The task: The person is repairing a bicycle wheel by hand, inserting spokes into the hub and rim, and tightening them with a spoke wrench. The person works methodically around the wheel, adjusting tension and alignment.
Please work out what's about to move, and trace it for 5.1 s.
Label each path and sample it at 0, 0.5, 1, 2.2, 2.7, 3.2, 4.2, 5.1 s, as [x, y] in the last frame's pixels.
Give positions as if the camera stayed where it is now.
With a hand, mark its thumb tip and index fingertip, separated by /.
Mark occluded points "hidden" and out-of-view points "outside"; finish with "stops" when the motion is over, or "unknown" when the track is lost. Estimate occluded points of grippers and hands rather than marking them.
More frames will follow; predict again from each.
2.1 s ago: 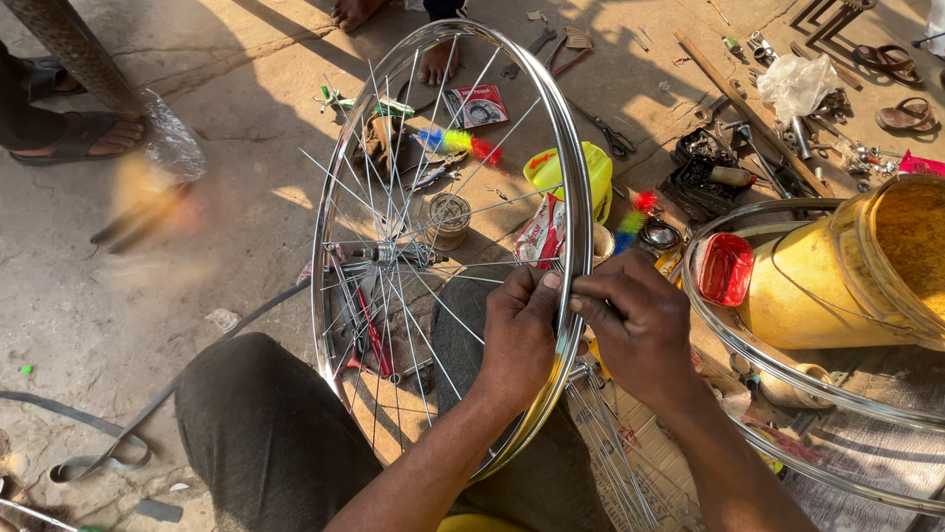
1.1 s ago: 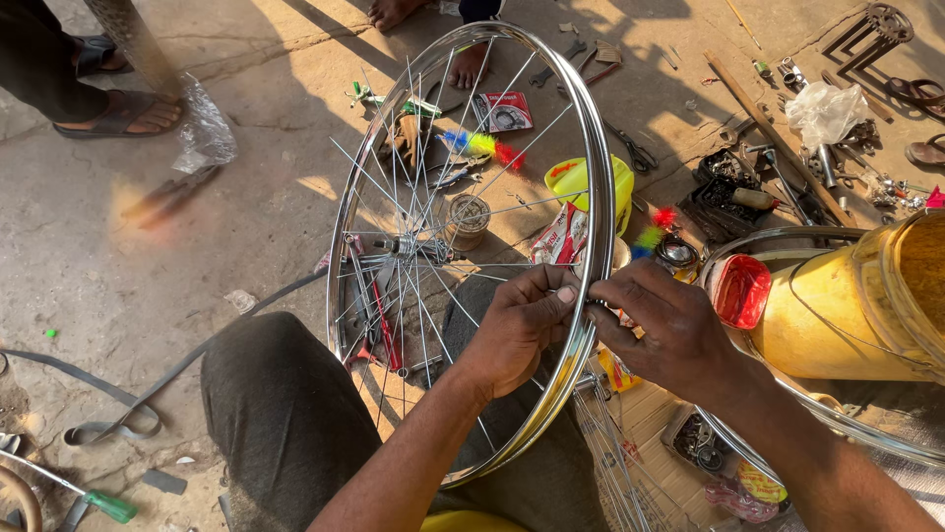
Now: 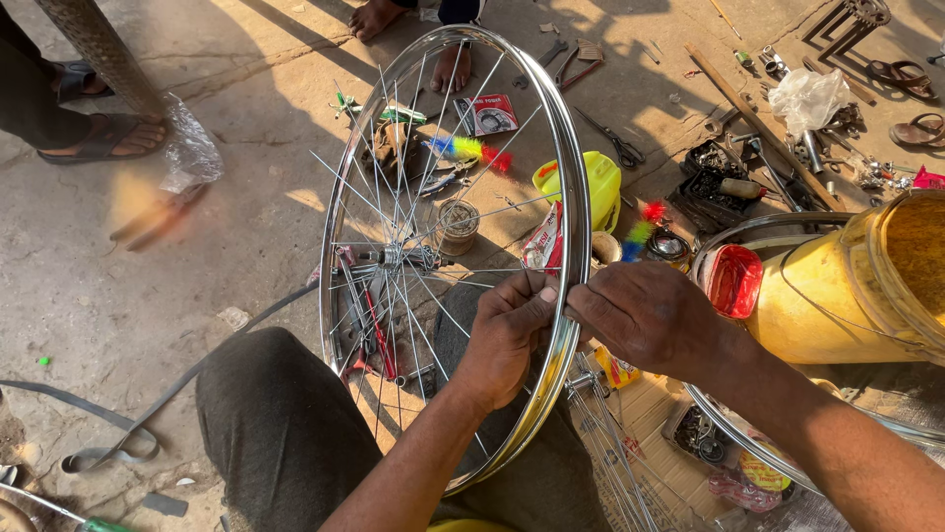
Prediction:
chrome spoked bicycle wheel: [440, 257] [431, 259] [434, 258] [436, 258] [432, 258] [431, 258] [342, 262] [324, 233]
left hand: [547, 293]/[563, 302] [545, 295]/[554, 294] [548, 282]/[564, 294] [555, 293]/[568, 297] [552, 293]/[566, 304] [559, 269]/[579, 297] [311, 253]/[345, 279] [153, 146]/[176, 183]
right hand: [574, 323]/[575, 297] [573, 317]/[574, 293] [575, 317]/[575, 296] [580, 318]/[578, 296] [575, 317]/[579, 297] [575, 317]/[582, 293] [460, 122]/[438, 139] [365, 202]/[383, 219]

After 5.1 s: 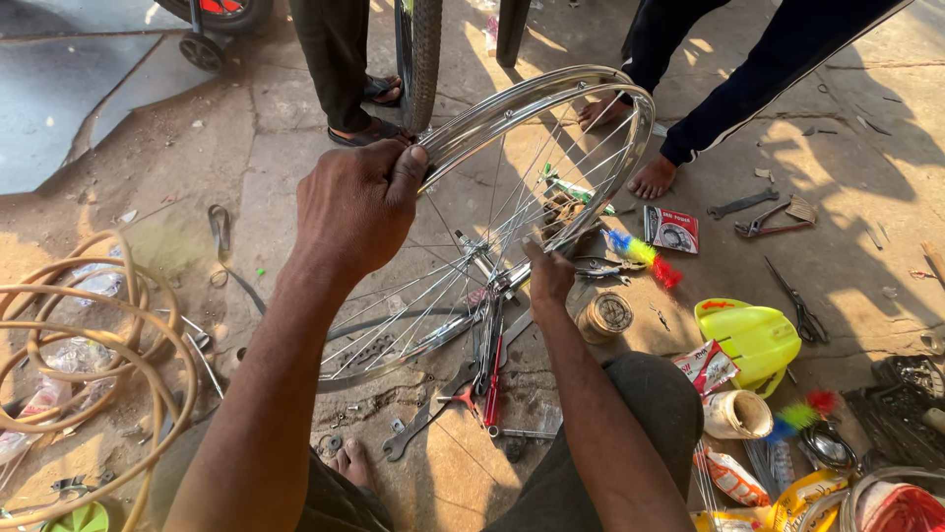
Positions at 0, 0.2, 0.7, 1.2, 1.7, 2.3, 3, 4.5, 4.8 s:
chrome spoked bicycle wheel: [484, 254] [484, 251] [452, 235] [444, 227] [423, 230] [425, 227] [393, 238] [420, 303] [426, 303]
left hand: [415, 152]/[413, 180] [427, 134]/[414, 162] [429, 266]/[413, 254] [455, 253]/[447, 232] [458, 244]/[472, 247] [446, 213]/[465, 250] [387, 219]/[424, 232] [417, 313]/[409, 297] [417, 313]/[412, 302]
right hand: [524, 241]/[531, 262] [507, 240]/[504, 245] [511, 213]/[502, 224] [462, 225]/[459, 227] [434, 243]/[450, 213] [449, 286]/[457, 268] [465, 277]/[469, 257] [455, 296]/[449, 292] [476, 295]/[482, 294]

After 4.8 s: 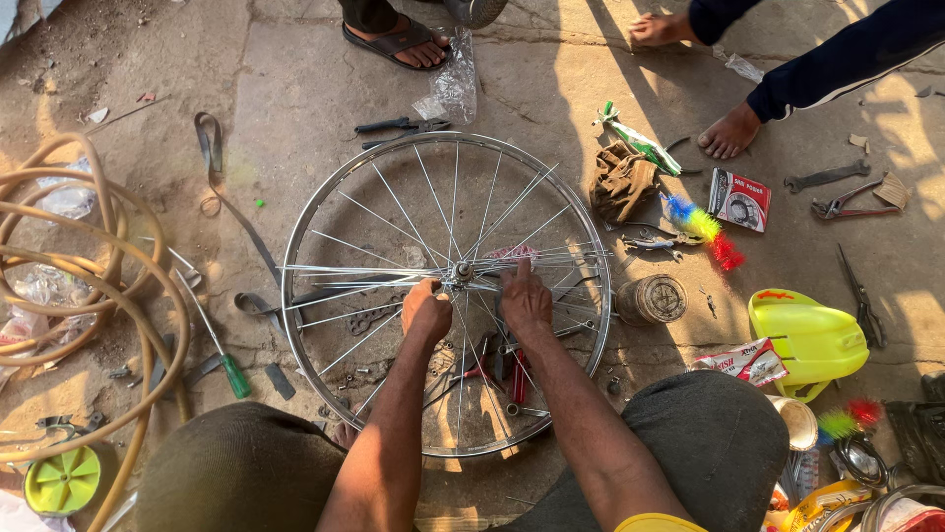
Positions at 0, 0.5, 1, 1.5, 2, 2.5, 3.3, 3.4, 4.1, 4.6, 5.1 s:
chrome spoked bicycle wheel: [450, 285] [457, 284] [455, 280] [455, 257] [457, 252] [459, 252] [455, 249] [455, 249] [451, 235] [450, 241] [481, 253]
left hand: [441, 299]/[435, 283] [476, 292]/[479, 305] [468, 290]/[478, 297] [466, 269]/[475, 278] [461, 277]/[461, 280] [453, 304]/[445, 297] [482, 295]/[477, 304] [485, 303]/[478, 300] [475, 312]/[475, 307] [482, 385]/[474, 383] [552, 362]/[551, 380]
right hand: [508, 280]/[513, 278] [482, 317]/[492, 310] [483, 273]/[478, 278] [509, 252]/[510, 259] [501, 292]/[515, 285] [498, 306]/[504, 291] [499, 318]/[497, 338] [494, 327]/[492, 340] [490, 345]/[488, 340] [499, 359]/[504, 358] [618, 286]/[615, 279]

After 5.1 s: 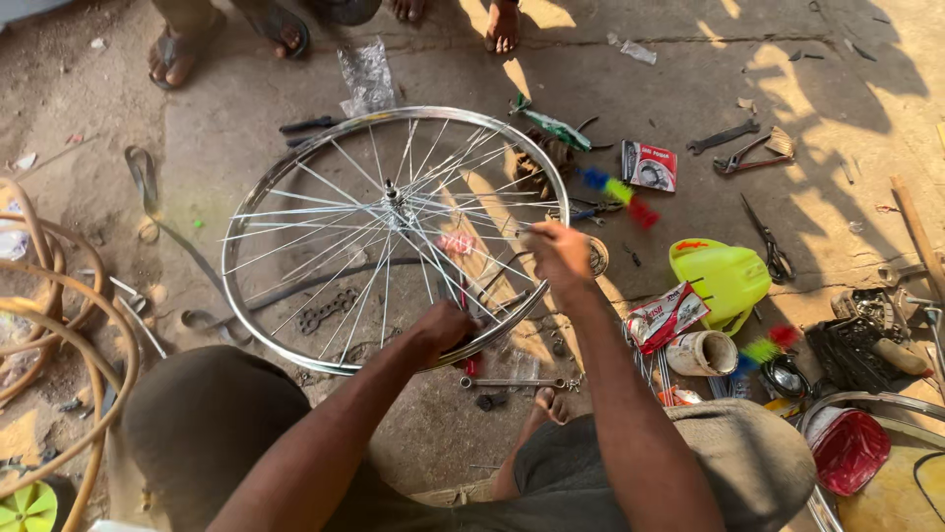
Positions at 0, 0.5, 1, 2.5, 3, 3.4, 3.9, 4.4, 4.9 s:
chrome spoked bicycle wheel: [396, 229] [399, 220] [399, 197] stops
left hand: [477, 321]/[481, 338] [496, 286]/[500, 297] [505, 271]/[507, 278] [500, 269]/[498, 281] [497, 269]/[494, 279] [497, 265]/[495, 276] [499, 267]/[490, 274] [494, 265]/[492, 276] [482, 264]/[472, 275]
right hand: [525, 240]/[523, 236] [548, 298]/[549, 289] [522, 290]/[525, 283] [505, 300]/[520, 294] [499, 292]/[509, 283] [496, 296]/[499, 290] [501, 296]/[505, 290] [495, 293]/[500, 285] [490, 296]/[496, 284]

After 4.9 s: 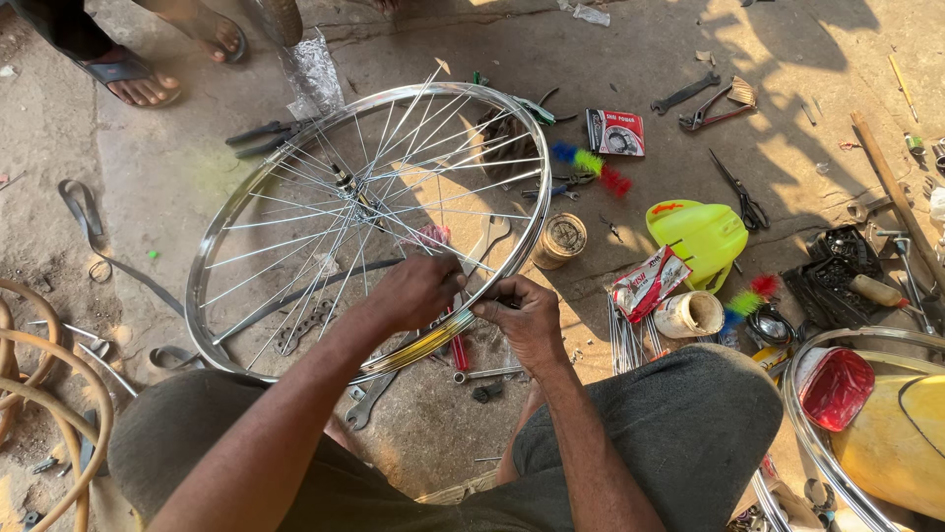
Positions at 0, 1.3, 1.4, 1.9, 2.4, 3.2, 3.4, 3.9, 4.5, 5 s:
chrome spoked bicycle wheel: [366, 219] [361, 208] [356, 210] [353, 219] [354, 229] [367, 217] [363, 219] [364, 224] [365, 223] [365, 239]
left hand: [465, 276]/[456, 288] [478, 291]/[473, 309] [477, 287]/[473, 306] [466, 288]/[462, 305] [475, 313]/[468, 323] [492, 287]/[477, 307] [491, 293]/[488, 313] [495, 293]/[493, 310] [502, 284]/[503, 304] [499, 288]/[502, 307]
right hand: [478, 309]/[482, 295] [488, 308]/[484, 296] [487, 308]/[484, 296] [483, 310]/[482, 298] [469, 339]/[471, 334] [452, 356]/[456, 355] [458, 368]/[455, 358] [549, 299]/[541, 287] [520, 310]/[516, 302] [506, 316]/[507, 306]

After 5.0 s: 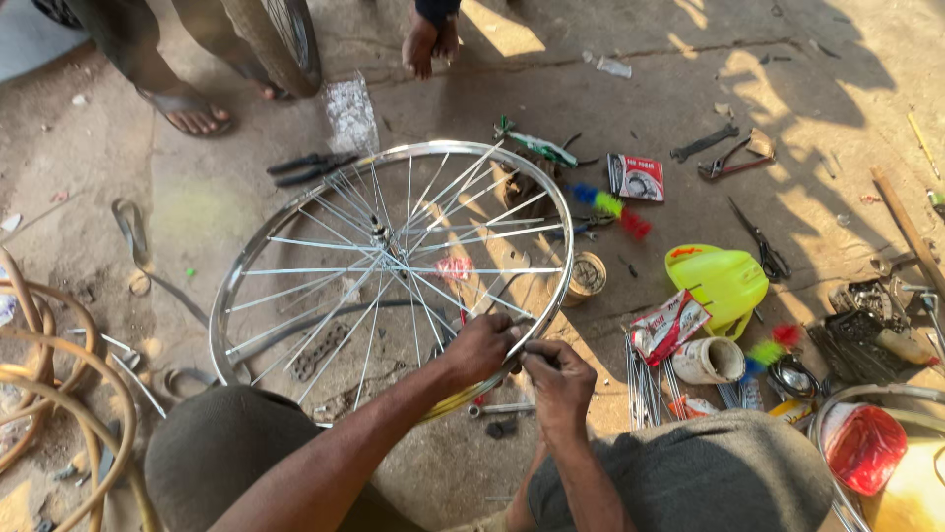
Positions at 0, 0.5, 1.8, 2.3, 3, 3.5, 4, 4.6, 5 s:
left hand: [521, 323]/[522, 341] [517, 320]/[520, 335] [514, 325]/[514, 338] [508, 345]/[501, 340] [505, 335]/[499, 343] [497, 345]/[508, 352] [504, 339]/[508, 352] [509, 332]/[506, 347] [504, 331]/[500, 348]
right hand: [525, 351]/[527, 341] [516, 352]/[519, 344] [521, 345]/[521, 339] [520, 351]/[523, 343] [508, 358]/[509, 348] [511, 352]/[514, 346] stops

